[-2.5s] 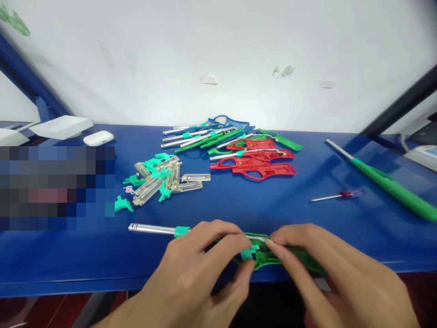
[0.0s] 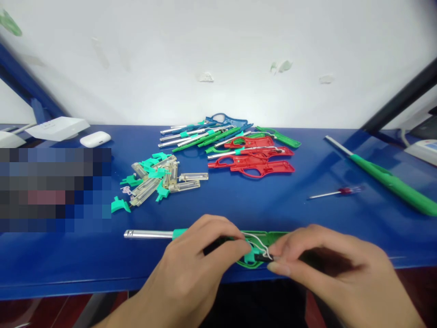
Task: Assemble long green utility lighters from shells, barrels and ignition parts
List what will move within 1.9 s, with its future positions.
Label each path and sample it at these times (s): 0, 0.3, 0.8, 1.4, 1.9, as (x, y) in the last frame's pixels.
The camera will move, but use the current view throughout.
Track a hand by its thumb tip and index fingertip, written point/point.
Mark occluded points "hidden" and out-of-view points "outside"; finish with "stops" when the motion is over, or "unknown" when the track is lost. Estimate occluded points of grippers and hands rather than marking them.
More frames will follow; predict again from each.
right hand: (264, 256)/(280, 265) (264, 248)/(274, 256) (272, 254)/(269, 259) (281, 256)/(272, 253) (286, 259)/(278, 257)

